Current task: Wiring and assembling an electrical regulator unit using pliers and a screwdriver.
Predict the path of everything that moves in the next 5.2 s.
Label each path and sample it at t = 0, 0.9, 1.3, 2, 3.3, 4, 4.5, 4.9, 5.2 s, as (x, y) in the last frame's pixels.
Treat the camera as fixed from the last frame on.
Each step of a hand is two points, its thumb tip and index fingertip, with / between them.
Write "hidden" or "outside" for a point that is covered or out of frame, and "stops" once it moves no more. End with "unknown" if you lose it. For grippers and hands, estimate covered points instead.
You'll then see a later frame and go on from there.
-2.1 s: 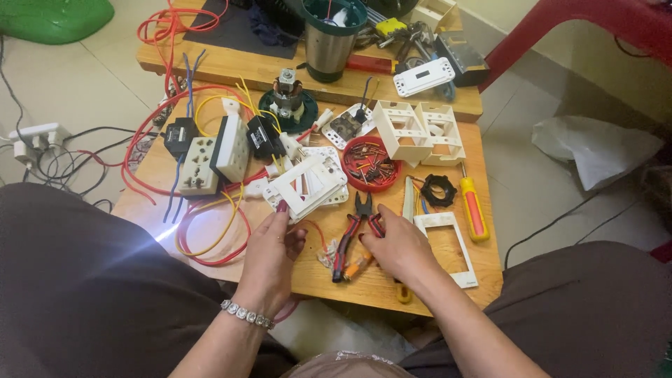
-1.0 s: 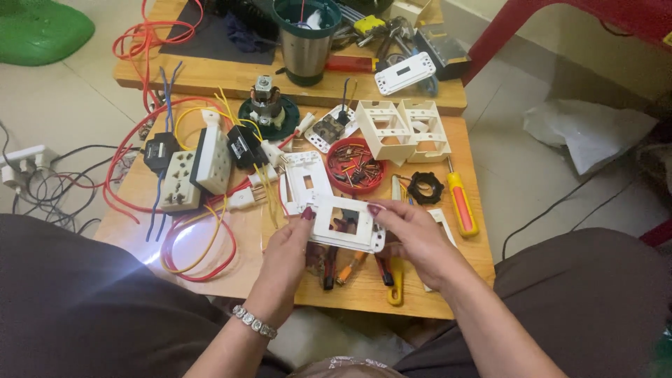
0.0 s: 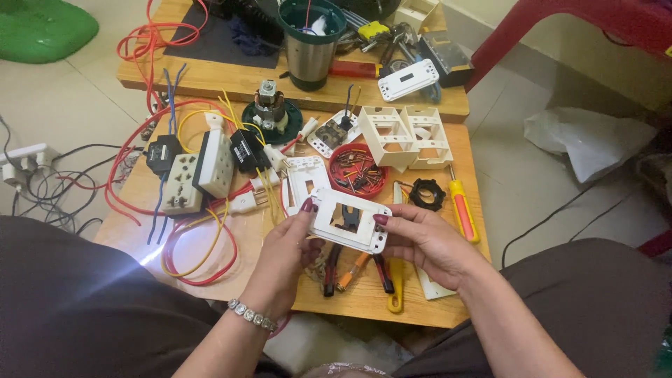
white switch plate with wide opening: (346, 218) (369, 174) (412, 105) (362, 81) (360, 86) stops
white rectangular cover frame: (433, 277) (433, 277) (433, 277) (433, 277) (433, 277) (433, 277) (433, 277) (433, 277) (432, 259)
small crumpled whitish rag: (316, 269) (316, 269) (316, 269) (316, 269) (316, 269) (323, 265) (317, 259) (322, 230) (354, 243)
left hand: (310, 209)/(319, 219) (324, 184)/(343, 192) (294, 221)/(288, 207) (303, 229)/(298, 207) (303, 206)/(296, 197) (311, 262)/(324, 249) (309, 266)/(311, 256) (315, 246)/(314, 228) (350, 254)/(350, 241)
right hand: (380, 221)/(373, 213) (403, 186)/(395, 194) (435, 125)/(427, 126) (388, 87)/(391, 89) (386, 250)/(378, 239) (376, 274)/(390, 268) (382, 267)/(391, 259) (446, 252)/(458, 256) (453, 266)/(462, 265)

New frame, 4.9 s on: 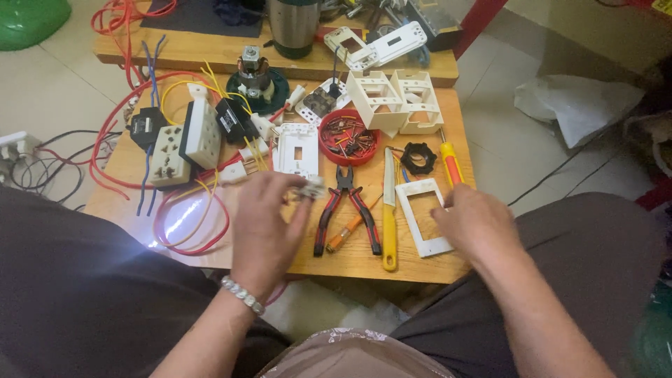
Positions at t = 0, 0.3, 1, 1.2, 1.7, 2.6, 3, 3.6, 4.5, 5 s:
white rectangular cover frame: (425, 216) (423, 216) (408, 94) (394, 59) (355, 39) stops
white switch plate with narrow slot: (396, 42) (396, 42) (396, 42) (396, 42) (399, 43) (421, 100) (385, 187) (294, 199) (333, 211) (344, 210)
small crumpled whitish rag: (311, 188) (344, 201) (312, 191) (313, 193) (316, 193) (316, 188) (260, 157) (275, 186) (324, 197) (322, 201)
red and black pliers: (344, 190) (344, 190) (344, 190) (344, 190) (344, 190) (344, 190) (344, 190) (344, 190) (405, 189) (392, 208)
yellow-handled knife: (388, 209) (388, 209) (388, 209) (388, 209) (388, 209) (388, 209) (388, 209) (388, 209) (439, 196) (428, 226)
orange tester screwdriver: (350, 227) (350, 227) (350, 227) (350, 227) (350, 227) (350, 227) (350, 227) (350, 227) (422, 234) (421, 242)
left hand: (304, 203)/(303, 185) (341, 211)/(340, 198) (308, 203)/(304, 187) (307, 203)/(305, 188) (308, 197)/(303, 183) (309, 197)/(306, 183) (263, 176)/(254, 170) (286, 198)/(275, 192) (327, 214)/(318, 206) (320, 219)/(314, 208)
right hand: (437, 208)/(450, 214) (444, 224)/(453, 224) (433, 96)/(434, 90) (412, 68)/(416, 63) (404, 50)/(411, 37) (423, 102)/(422, 95) (395, 189)/(399, 174) (363, 209)/(390, 210) (437, 206)/(453, 200) (373, 220)/(371, 205)

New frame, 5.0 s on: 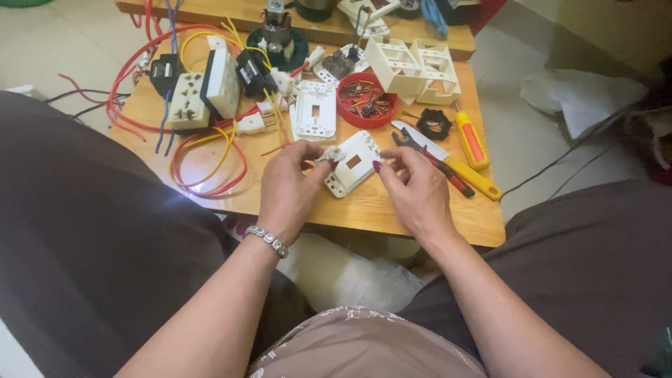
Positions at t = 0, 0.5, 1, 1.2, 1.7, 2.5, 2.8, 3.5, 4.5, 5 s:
white switch plate with narrow slot: (353, 163) (352, 162) (352, 162) (352, 162) (365, 169) (354, 181) (364, 179) (365, 182) (359, 171) (346, 153)
small crumpled whitish rag: (331, 155) (397, 158) (439, 183) (449, 166) (399, 153) (349, 158) (367, 154) (371, 156) (398, 142) (367, 130)
short red and yellow wire piece: (278, 148) (287, 130) (296, 111) (294, 110) (291, 151) stops
left hand: (330, 167)/(323, 158) (311, 156)/(317, 143) (292, 164)/(282, 161) (288, 154)/(283, 152) (335, 179)/(334, 164) (337, 183)/(337, 171) (340, 187)/(340, 174) (338, 190)/(336, 178) (334, 182)/(331, 172) (332, 172)/(321, 148)
right hand: (382, 171)/(381, 157) (407, 155)/(407, 142) (432, 189)/(435, 185) (439, 173)/(442, 167) (403, 162)/(398, 146) (355, 164)/(350, 154) (372, 151)/(372, 151) (372, 156)/(376, 155) (406, 149)/(404, 143) (371, 138)/(372, 133)

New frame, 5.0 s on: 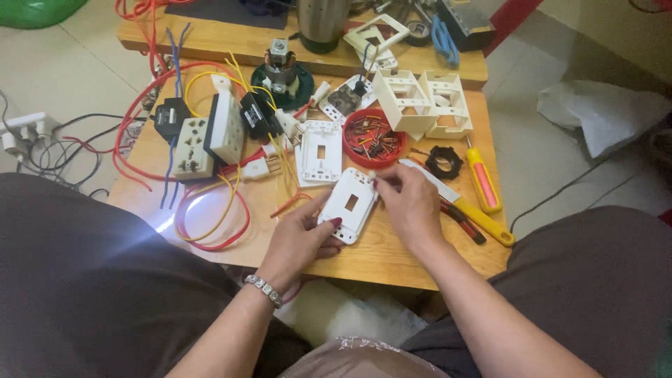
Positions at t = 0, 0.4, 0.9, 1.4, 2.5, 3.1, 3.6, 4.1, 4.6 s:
small crumpled whitish rag: (373, 177) (371, 202) (360, 230) (367, 196) (359, 219) (367, 200) (370, 189) (366, 196) (366, 209)
right hand: (377, 186)/(377, 180) (374, 202)/(371, 200) (362, 233)/(360, 220) (370, 208)/(369, 195) (362, 221)/(360, 217) (374, 201)/(371, 192) (373, 190)/(371, 183) (372, 204)/(370, 197) (368, 215)/(365, 207)

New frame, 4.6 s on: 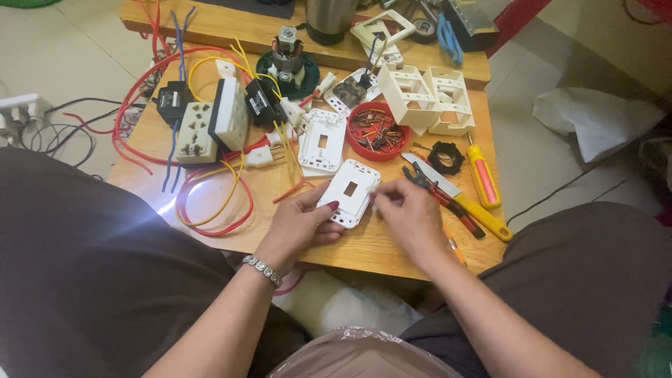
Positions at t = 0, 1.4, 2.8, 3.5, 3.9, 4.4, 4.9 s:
white switch plate with narrow slot: (350, 191) (357, 202) (370, 226) stops
small crumpled whitish rag: (373, 196) (375, 182) (361, 187) (357, 187) (357, 192) (359, 192) (353, 190)
left hand: (334, 207)/(327, 186) (341, 220)/(336, 192) (364, 218)/(361, 205) stops
right hand: (375, 203)/(372, 195) (384, 194)/(375, 184) (370, 194)/(365, 190) (366, 194)/(361, 188) (376, 200)/(362, 190) (363, 200)/(361, 191) (360, 195)/(359, 191)

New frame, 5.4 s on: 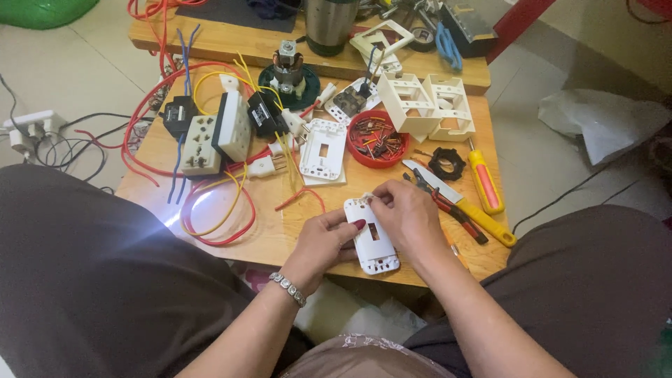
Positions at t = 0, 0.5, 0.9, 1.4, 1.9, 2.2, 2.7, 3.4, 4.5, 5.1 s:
white switch plate with narrow slot: (372, 233) (373, 235) (373, 234) (371, 232) (373, 233) (375, 239) (374, 239) (375, 236) (358, 206) (353, 208)
small crumpled whitish rag: (366, 197) (365, 198) (359, 197) (357, 196) (357, 197) (358, 198) (363, 198) (372, 188) (384, 179) (381, 179)
left hand: (362, 228)/(359, 215) (364, 227)/(360, 216) (362, 227)/(358, 216) (362, 227)/(356, 215) (361, 229)/(356, 214) (367, 233)/(359, 213) (364, 231)/(358, 212) (367, 238)/(359, 215) (347, 203)/(347, 198) (341, 199)/(342, 196)
right hand: (373, 203)/(375, 199) (368, 204)/(372, 198) (361, 204)/(367, 199) (363, 205)/(363, 197) (363, 206)/(361, 196) (368, 202)/(362, 195) (373, 202)/(367, 198) (377, 197)/(372, 187) (388, 188)/(384, 180) (384, 188)/(383, 179)

